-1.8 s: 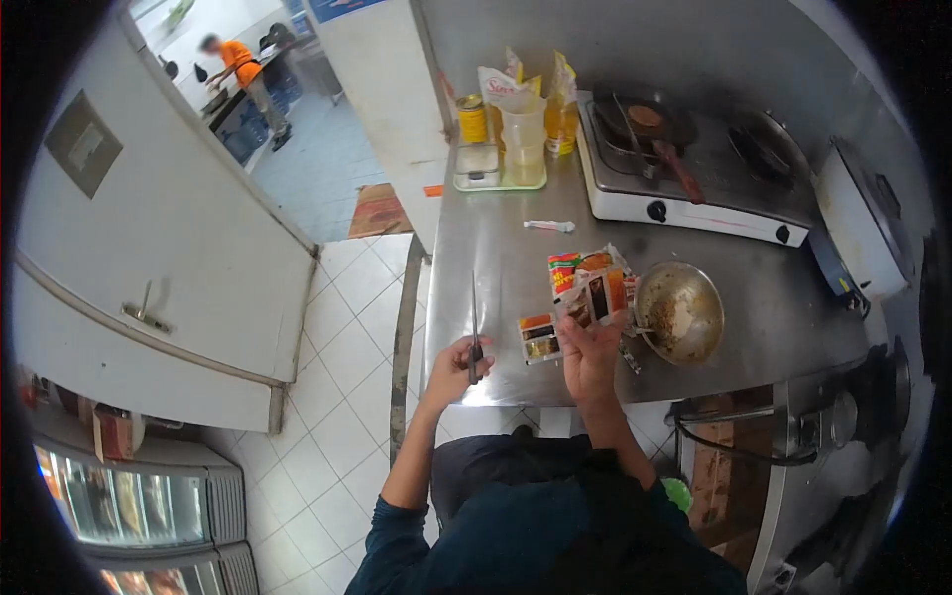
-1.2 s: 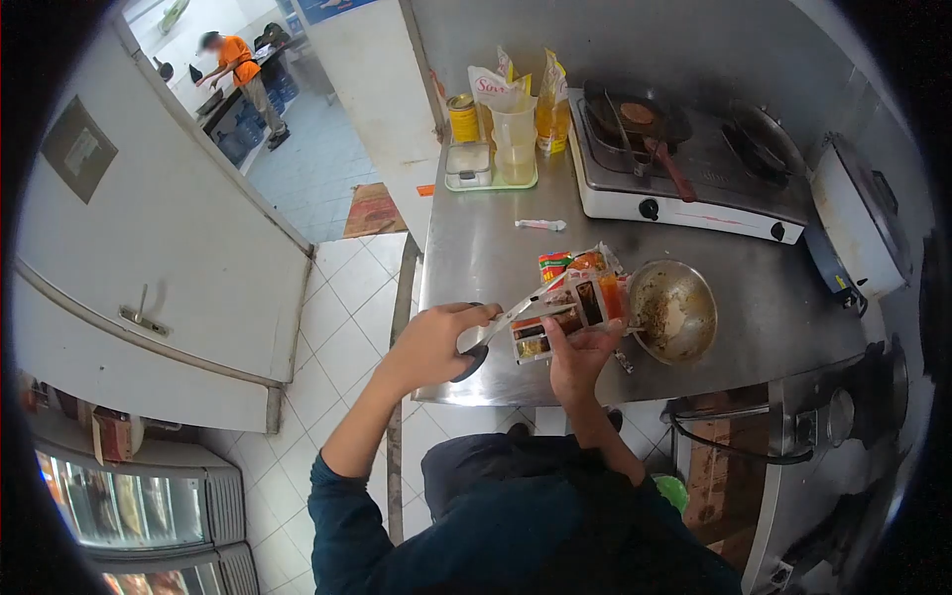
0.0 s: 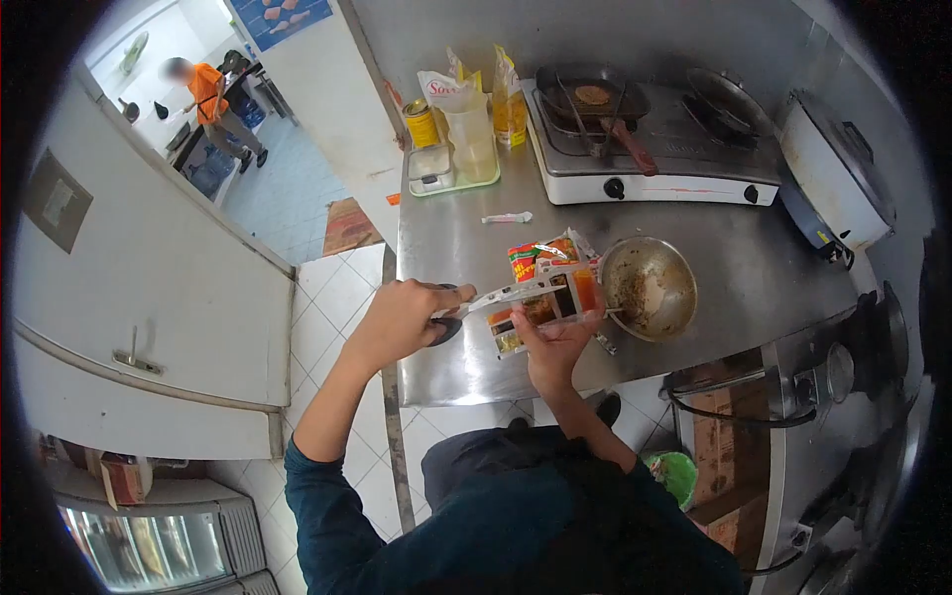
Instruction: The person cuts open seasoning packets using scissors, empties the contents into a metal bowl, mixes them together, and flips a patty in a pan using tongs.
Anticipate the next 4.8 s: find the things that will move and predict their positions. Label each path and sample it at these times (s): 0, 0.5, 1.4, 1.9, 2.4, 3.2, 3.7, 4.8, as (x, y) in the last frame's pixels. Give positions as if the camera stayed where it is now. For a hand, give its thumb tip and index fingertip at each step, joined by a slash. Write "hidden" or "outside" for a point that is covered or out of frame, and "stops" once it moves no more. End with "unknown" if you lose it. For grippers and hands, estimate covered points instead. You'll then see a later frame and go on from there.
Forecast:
black-handled scissors: (473, 306) (485, 299) (580, 268) (531, 284) (444, 291) (447, 337) stops
orange and brown seasoning sachet: (555, 299) (557, 298) (620, 277) (561, 288) (504, 301) (525, 297) (486, 292) (666, 271)
left hand: (437, 327)/(468, 294) (448, 317)/(482, 283) (547, 290)/(577, 249) (510, 310)/(527, 273) (450, 313)/(437, 310) (500, 317)/(497, 315) (466, 310)/(467, 306) (668, 271)/(663, 259)
right hand: (514, 315)/(585, 280) (517, 317)/(581, 279) (590, 305)/(629, 262) (544, 326)/(571, 268) (504, 340)/(500, 287) (511, 323)/(519, 285) (513, 360)/(509, 346) (671, 275)/(668, 266)

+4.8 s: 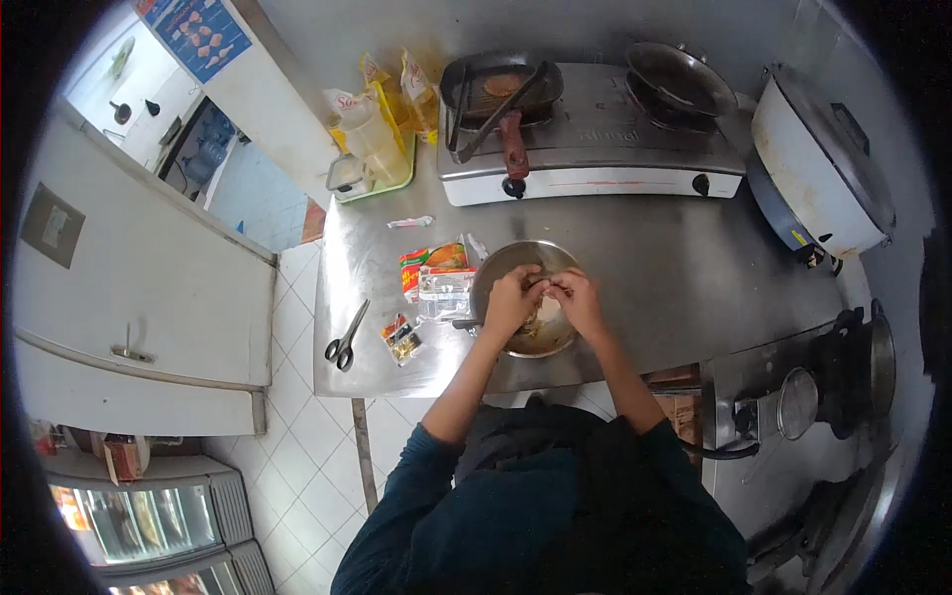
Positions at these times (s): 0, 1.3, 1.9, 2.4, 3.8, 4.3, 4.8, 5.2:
orange and brown seasoning sachet: (541, 283) (539, 271) (539, 272) (540, 268) hidden hidden (548, 274) (503, 258)
orange and brown seasoning sachet: (400, 339) (400, 339) (400, 339) (400, 339) (400, 339) (400, 339) (381, 340) (334, 334)
left hand: (539, 284)/(536, 271) (534, 264)/(536, 256) (533, 278)/(535, 256) (540, 270)/(546, 260) (537, 271)/(534, 260) (514, 286)/(506, 260) (376, 322)/(373, 312) (441, 314)/(430, 264)
right hand: (552, 287)/(549, 276) (545, 256)/(542, 252) (547, 258)/(543, 255) (545, 263)/(540, 259) (446, 336)/(442, 332) (550, 273)/(550, 265) (569, 271)/(571, 270) (529, 268)/(531, 266)

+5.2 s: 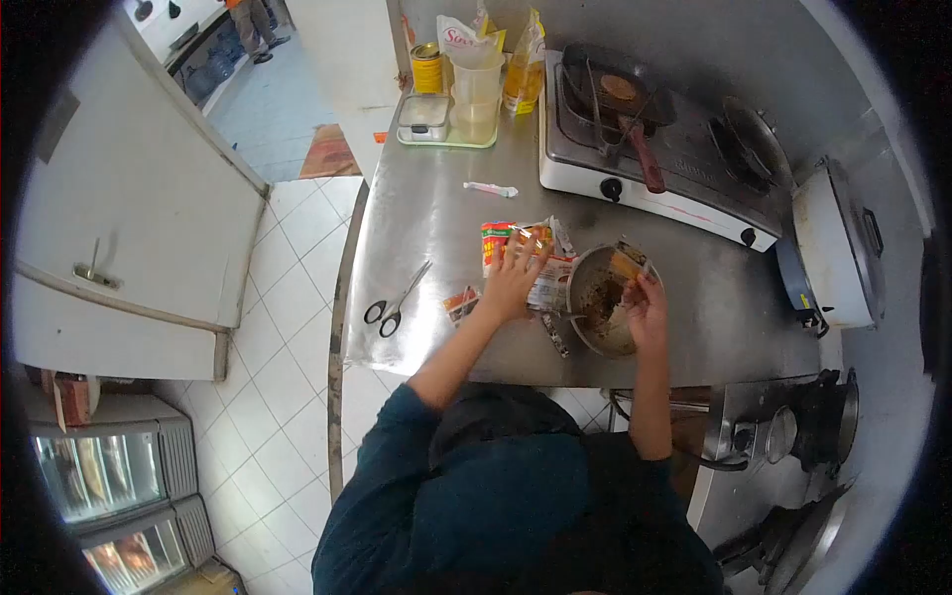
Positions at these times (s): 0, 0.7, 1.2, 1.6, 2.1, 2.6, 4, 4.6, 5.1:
orange and brown seasoning sachet: (628, 263) (564, 232) (455, 250) stops
orange and brown seasoning sachet: (463, 305) (463, 305) (441, 322) (427, 325) (407, 326) (431, 304) (435, 305) (467, 307) (460, 295)
instant noodle package: (525, 260) (506, 254) (525, 249) stops
left hand: (528, 298)/(541, 245) (487, 308)/(499, 252) (446, 314)/(442, 294) (431, 318)/(415, 302) (432, 303)/(427, 303) (442, 293)/(438, 292) (420, 306)/(421, 298) (390, 326)/(382, 306) (402, 331)/(397, 315)
right hand: (644, 279)/(644, 276) (578, 256)/(574, 253) (461, 275)/(456, 270) (458, 270)/(456, 268) (437, 305)/(440, 290) (456, 314)/(459, 296) (457, 319)/(468, 295) (487, 299)/(514, 257) (460, 282)/(505, 223)

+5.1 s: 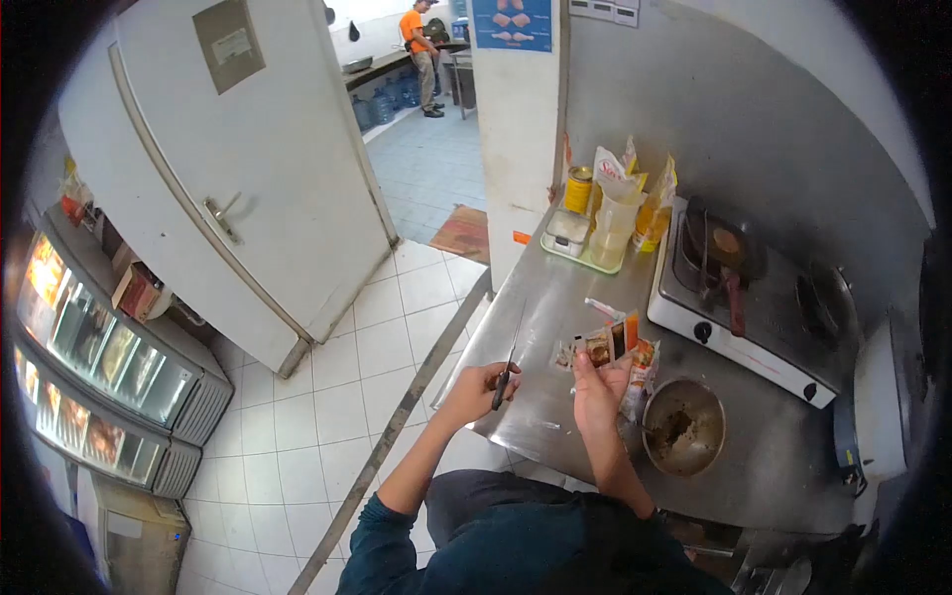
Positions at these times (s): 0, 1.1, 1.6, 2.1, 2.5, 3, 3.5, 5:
black-handled scissors: (507, 369) (497, 341) (515, 344) (528, 349) (529, 349) (537, 344) (544, 346) (555, 379)
orange and brown seasoning sachet: (607, 342) (578, 344) (587, 356) (596, 362) (608, 369) (601, 369) (592, 375) (570, 396)
left hand: (517, 387)/(515, 376) (475, 360)/(498, 331) (486, 362)/(521, 333) (492, 365)/(528, 341) (495, 359)/(528, 339) (507, 352)/(541, 332) (514, 350)/(551, 337) (531, 384)/(550, 366)
right hand: (579, 361)/(622, 328) (547, 353)/(601, 335) (550, 361)/(607, 345) (555, 369)/(617, 353) (568, 368)/(629, 361) (561, 367)/(628, 363) (554, 373)/(616, 371) (540, 410)/(582, 385)

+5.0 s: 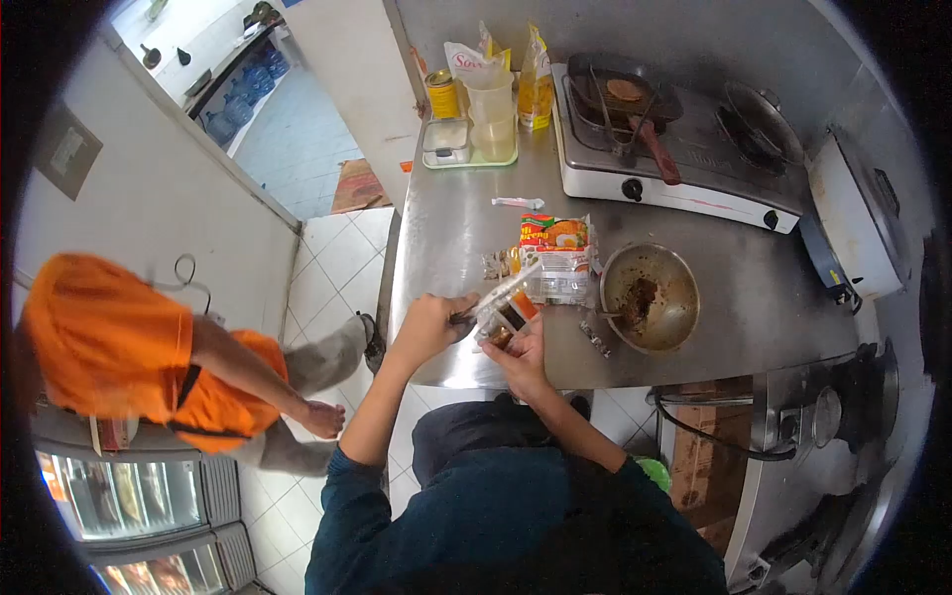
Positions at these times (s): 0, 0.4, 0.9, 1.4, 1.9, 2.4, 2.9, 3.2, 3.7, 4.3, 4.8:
black-handled scissors: (485, 305) (465, 298) (444, 309) (452, 307) stops
orange and brown seasoning sachet: (509, 317) (513, 317) (662, 300) (662, 282) (671, 279) (672, 285) (681, 284) (667, 279) (672, 280) (670, 289) (660, 279)
left hand: (461, 323)/(473, 295) (451, 314)/(445, 291) (522, 281)/(509, 259) (664, 282)/(675, 262) (671, 273)/(671, 268) (667, 274)/(668, 266) (670, 277)/(681, 275) (654, 274)/(665, 271) (667, 282)/(666, 277) (658, 280)/(665, 276) (658, 273)/(660, 270)
right hand: (484, 345)/(518, 299) (507, 352)/(514, 300) (654, 327)/(671, 282) (679, 291)/(673, 268) (684, 281)/(684, 271) (678, 286)/(679, 281) (694, 288)/(694, 282) (687, 281)/(688, 276) (687, 281)/(688, 280) (690, 291)/(688, 289) (723, 357)/(723, 352)

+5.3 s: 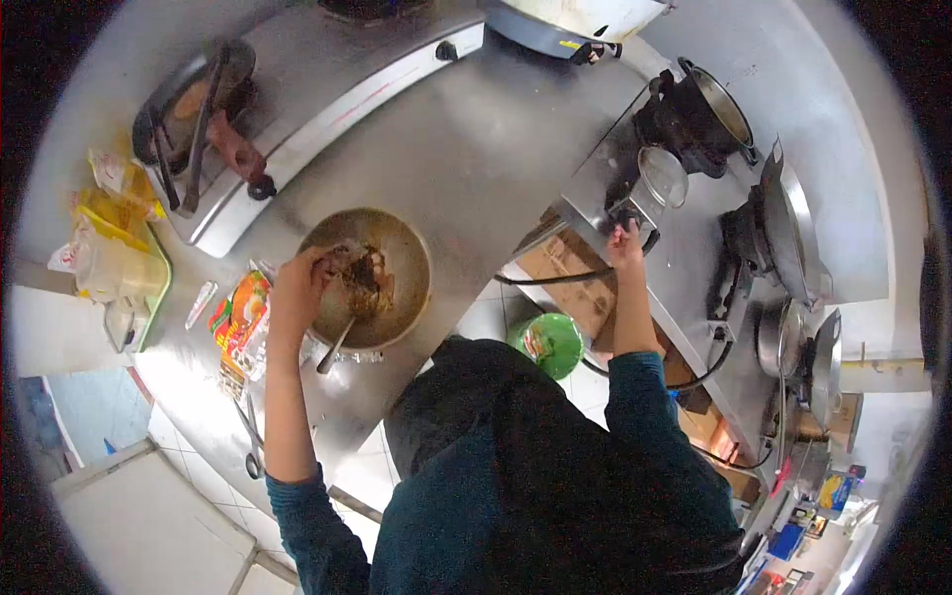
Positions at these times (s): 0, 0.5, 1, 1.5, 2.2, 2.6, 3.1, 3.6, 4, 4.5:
orange and brown seasoning sachet: (338, 260) (339, 269) (356, 275) (347, 269) (348, 258) (305, 280) (214, 389) hidden hidden hidden
long dark tongs: (181, 146) (181, 146) (181, 146) (181, 146) (181, 146) (181, 146) (181, 146) (181, 146) (185, 134) (142, 153)
left hand: (320, 266)/(324, 254) (328, 274)/(330, 265) (338, 289)/(340, 274) (339, 288)/(338, 269) (340, 271)/(336, 266) (294, 283)/(293, 263) (230, 388)/(209, 379) (180, 360)/(182, 354) (209, 141)/(136, 159) (135, 231)/(107, 216)
right hand: (634, 221)/(619, 228) (624, 221)/(620, 227) (383, 264)/(371, 229) (356, 256)/(347, 250) (350, 243)/(345, 241) (310, 291)/(292, 271) (270, 389)/(251, 371) (385, 289)/(379, 275) (405, 245)/(397, 238) (428, 231)/(418, 228)

